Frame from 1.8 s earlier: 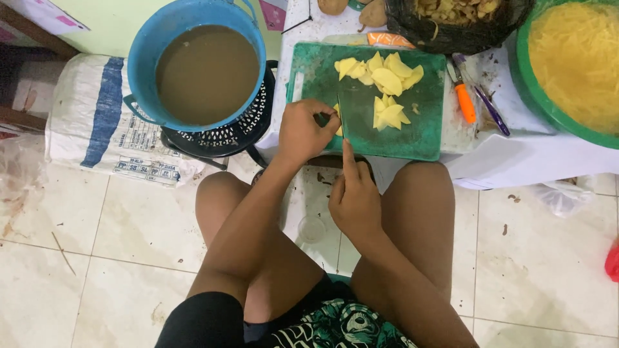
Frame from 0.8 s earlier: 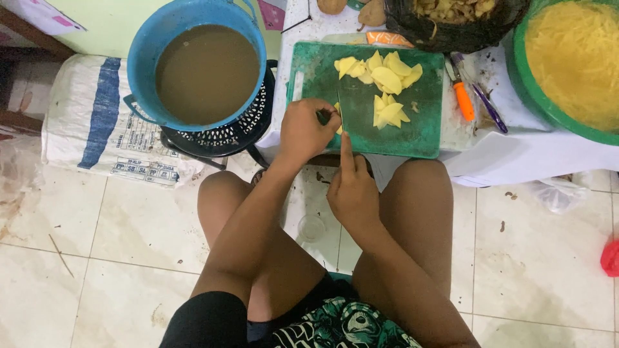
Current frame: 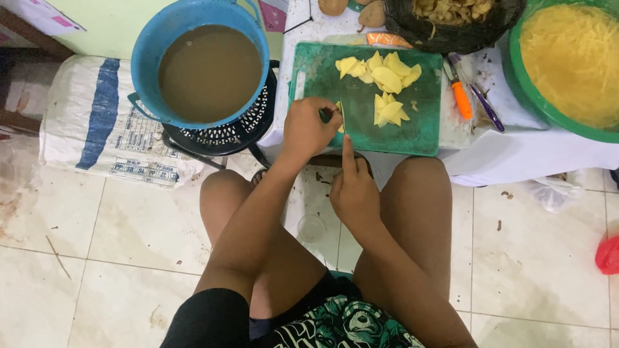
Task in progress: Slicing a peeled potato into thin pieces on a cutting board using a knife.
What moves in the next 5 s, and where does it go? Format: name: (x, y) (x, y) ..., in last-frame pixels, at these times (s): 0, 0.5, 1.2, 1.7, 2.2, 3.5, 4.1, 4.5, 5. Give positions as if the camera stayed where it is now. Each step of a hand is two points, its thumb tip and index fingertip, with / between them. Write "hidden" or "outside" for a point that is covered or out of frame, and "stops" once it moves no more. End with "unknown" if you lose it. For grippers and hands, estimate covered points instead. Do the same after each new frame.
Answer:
kitchen knife with black handle: (345, 128) (346, 130) (348, 140) (348, 137) (367, 115) (361, 131) (347, 125) stops
thin potato slice: hidden hidden hidden hidden (366, 103) (388, 95) stops
right hand: (345, 174)/(347, 137) (347, 175)/(349, 140) (352, 187)/(351, 152) (351, 183)/(353, 147) (369, 157)/(370, 124) (365, 165)/(368, 134) (351, 165)/(351, 133) (355, 164)/(357, 133) (350, 166)/(352, 134)

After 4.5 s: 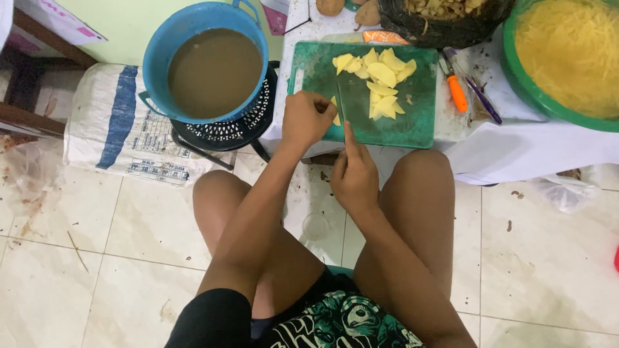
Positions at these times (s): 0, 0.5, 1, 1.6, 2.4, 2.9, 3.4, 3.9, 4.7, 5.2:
kitchen knife with black handle: (343, 115) (340, 117) (337, 115) (338, 120) (340, 131) (363, 116) (370, 125) (351, 121) (338, 117) (336, 116)
thin potato slice: hidden hidden hidden hidden hidden (364, 99) (383, 91) stops
left hand: (329, 107)/(329, 106) (329, 106)/(329, 105) (329, 104)/(331, 104) (329, 105)/(331, 106) (329, 104)/(331, 106) (343, 104)/(350, 97) (371, 111)/(376, 92) (319, 97)/(324, 89) (327, 107)/(330, 102) (327, 108)/(329, 104)
right hand: (348, 154)/(349, 123) (343, 156)/(344, 124) (341, 152)/(342, 120) (340, 161)/(341, 130) (341, 176)/(343, 141) (373, 153)/(366, 123) (373, 152)/(365, 130) (357, 153)/(359, 127) (341, 159)/(341, 127) (336, 158)/(340, 124)

